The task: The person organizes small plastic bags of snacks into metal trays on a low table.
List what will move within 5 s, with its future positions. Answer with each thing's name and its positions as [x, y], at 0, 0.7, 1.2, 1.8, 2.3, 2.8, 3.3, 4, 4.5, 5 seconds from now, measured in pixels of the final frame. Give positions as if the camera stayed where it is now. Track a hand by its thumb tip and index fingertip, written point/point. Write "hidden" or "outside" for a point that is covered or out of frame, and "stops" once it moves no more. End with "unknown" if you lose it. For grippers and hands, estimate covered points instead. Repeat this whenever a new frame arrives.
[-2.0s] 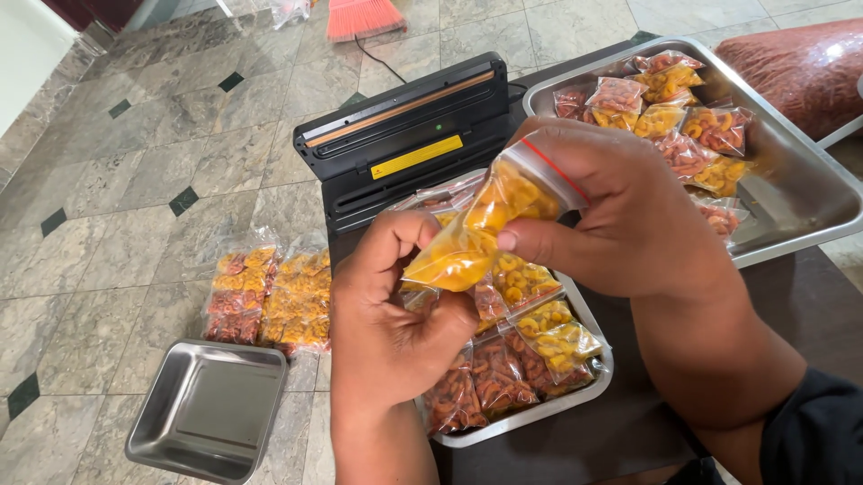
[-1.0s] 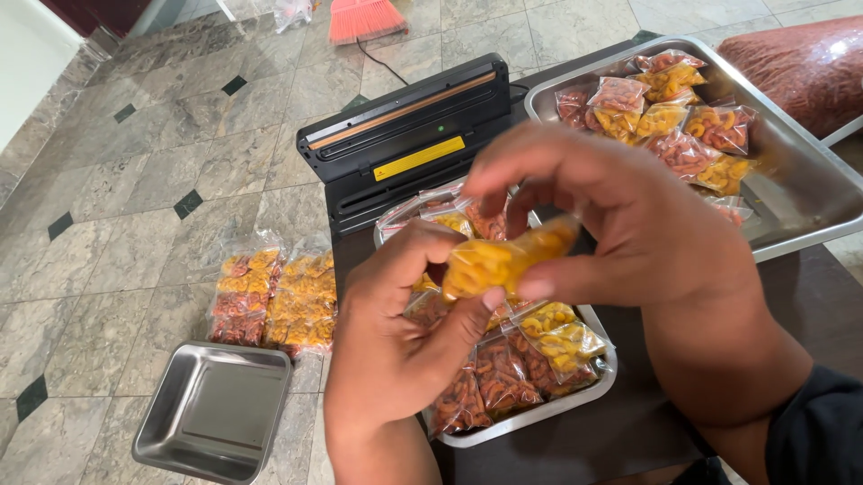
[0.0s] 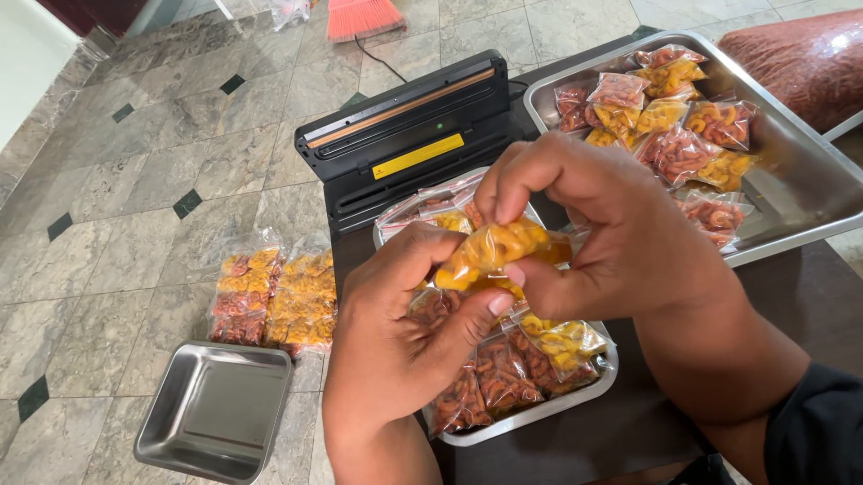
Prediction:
zip bag of yellow snacks: [494, 256] [502, 265] [508, 309] [504, 218] [463, 234] [490, 294] [497, 300] [509, 273] [514, 267] [527, 258]
left hand: [501, 287]/[478, 257] [490, 276]/[462, 232] [492, 279]/[470, 269] [525, 307]/[511, 247] [397, 251]/[401, 264] [461, 271]/[451, 275] [491, 281]/[478, 273] [463, 279]/[445, 288] [454, 277]/[442, 282] [448, 278]/[436, 280]
right hand: [511, 272]/[512, 219] [522, 266]/[530, 228] [513, 276]/[538, 253] [529, 227]/[529, 204] [515, 270]/[496, 227] [501, 262]/[502, 246] [500, 272]/[509, 260] [537, 232]/[554, 228] [553, 219]/[568, 214] [570, 208]/[585, 202]

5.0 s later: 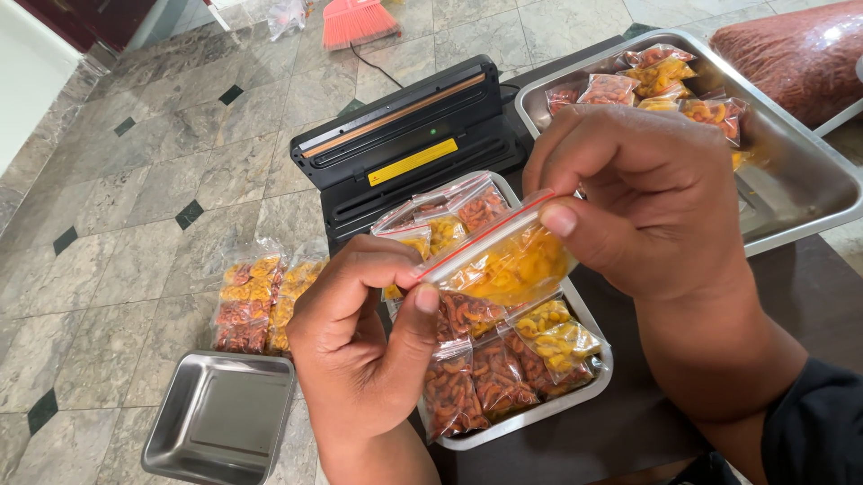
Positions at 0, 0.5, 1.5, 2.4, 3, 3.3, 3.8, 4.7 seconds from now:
zip bag of yellow snacks: [507, 263] [507, 258] [461, 284] [461, 297] [457, 298] [467, 294] [468, 301] [474, 305]
left hand: [432, 285]/[420, 287] [445, 283]/[432, 278] [411, 286]/[400, 286] [425, 278]/[408, 279] [417, 279]/[401, 281] [443, 288]/[420, 272] [442, 280]/[426, 279] [453, 281]/[439, 280]
right hand: [544, 212]/[561, 205] [554, 212]/[566, 209] [493, 234]/[508, 219] [498, 252]/[513, 228] [490, 264]/[494, 235] [489, 253]/[496, 239] [486, 265]/[495, 246] [481, 273]/[482, 256]

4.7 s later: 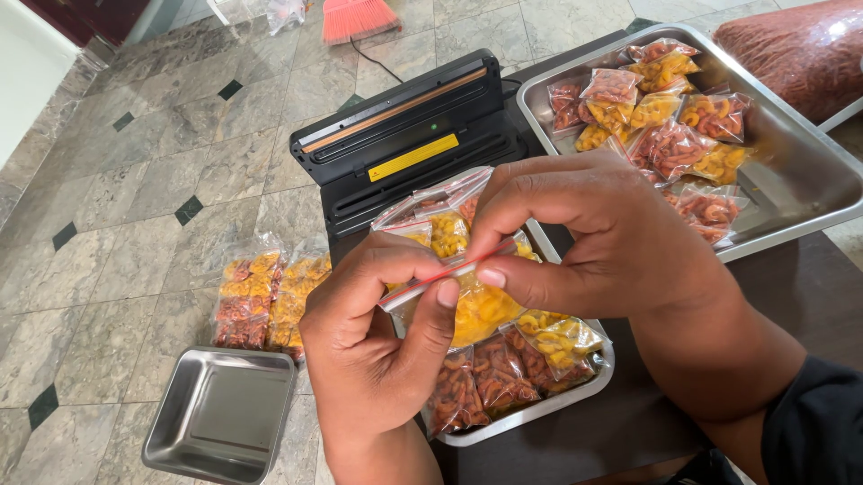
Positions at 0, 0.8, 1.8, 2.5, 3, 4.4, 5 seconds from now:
zip bag of yellow snacks: [475, 303] [477, 304] [482, 310] [452, 266] [458, 249] [450, 287] [470, 252]
left hand: [453, 279]/[439, 278] [469, 283]/[448, 269] [465, 287]/[448, 294] [466, 309]/[442, 272] [471, 289]/[429, 257] [461, 290]/[390, 240] [471, 295]/[436, 259]
right hand: [482, 270]/[483, 253] [486, 279]/[484, 261] [483, 288]/[483, 267] [543, 200]/[558, 202] [565, 259]/[517, 134] [488, 301]/[467, 241] [504, 280]/[508, 182]

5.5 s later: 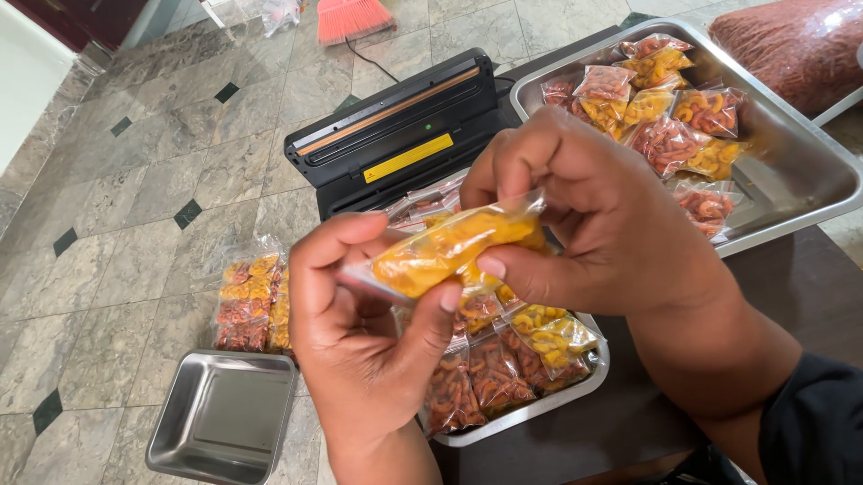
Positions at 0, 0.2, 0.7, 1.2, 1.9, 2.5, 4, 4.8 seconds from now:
zip bag of yellow snacks: [452, 251] [452, 266] [440, 267] [449, 220] [447, 257] [441, 227] [440, 267] [460, 259]
left hand: [460, 287]/[384, 233] [429, 283]/[353, 227] [428, 286]/[365, 241] [486, 301]/[440, 207] [461, 291]/[435, 251] [464, 295]/[447, 241] [459, 292]/[449, 258] [443, 269]/[433, 250]
right hand: [495, 274]/[503, 204] [490, 294]/[469, 201] [496, 276]/[463, 218] [501, 237]/[528, 209] [481, 306]/[455, 241] [482, 281]/[483, 219] [514, 247]/[509, 136] [501, 261]/[481, 122]

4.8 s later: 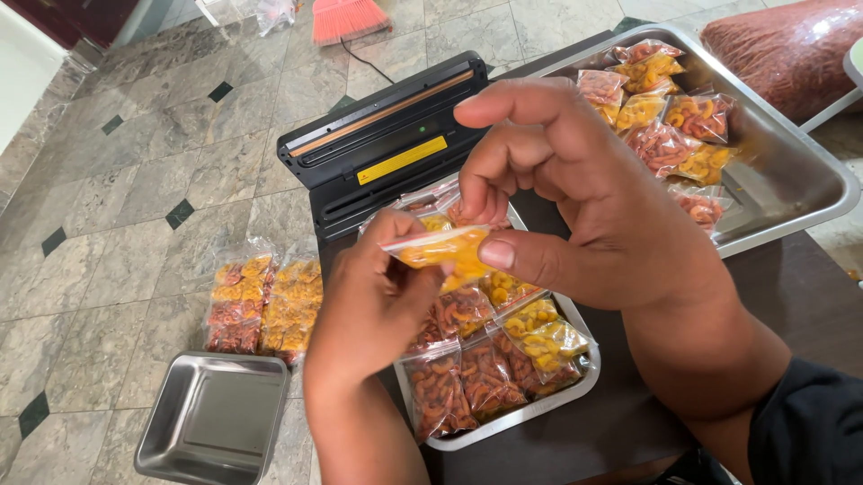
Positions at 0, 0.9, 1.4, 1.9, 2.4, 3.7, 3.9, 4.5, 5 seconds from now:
zip bag of yellow snacks: [445, 253] [390, 259] [408, 228] [439, 241] stops
zip bag of yellow snacks: hidden hidden [399, 280] [399, 280] [397, 272] [399, 256] [398, 253] [406, 254] [393, 260]
left hand: [436, 264]/[426, 245] [390, 244]/[361, 226] [386, 218]/[374, 207] [401, 243]/[387, 223] [381, 247]/[370, 254] [406, 241]/[389, 231] [405, 235]/[386, 218] [428, 263]/[427, 248] [420, 250]/[418, 238]
right hand: [494, 256]/[473, 115] [482, 282]/[464, 176] [484, 282]/[466, 175] [487, 283]/[468, 180] [490, 286]/[458, 192] [487, 296]/[455, 203] [490, 298]/[454, 203] [489, 296]/[455, 208] [492, 286]/[459, 198]

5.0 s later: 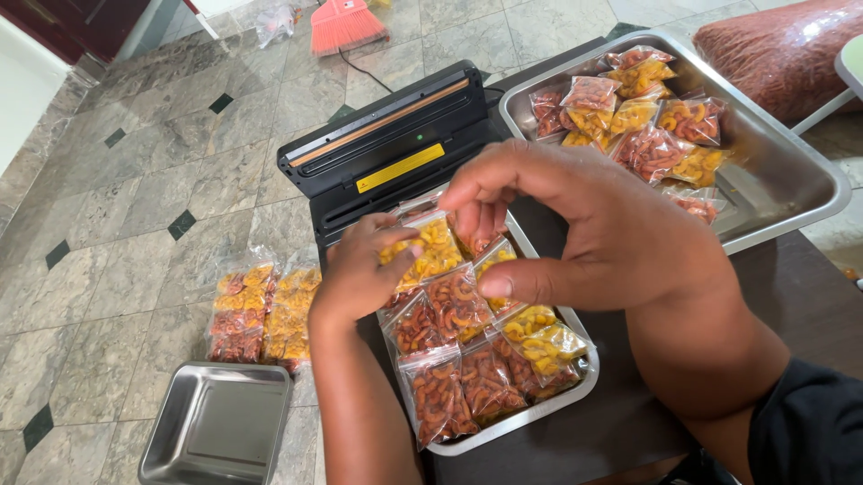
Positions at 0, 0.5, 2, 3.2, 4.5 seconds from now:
zip bag of red snacks: hidden hidden [577, 186] [506, 349] [489, 319]
left hand: [419, 254]/[417, 242] [392, 285]/[390, 246] [458, 306]/[455, 296] [509, 377]/[496, 325] [479, 330]/[463, 303]
right hand: [485, 285]/[451, 201] [529, 165]/[538, 114] [592, 195]/[579, 173] [524, 363]/[515, 323] [545, 333]/[548, 299]

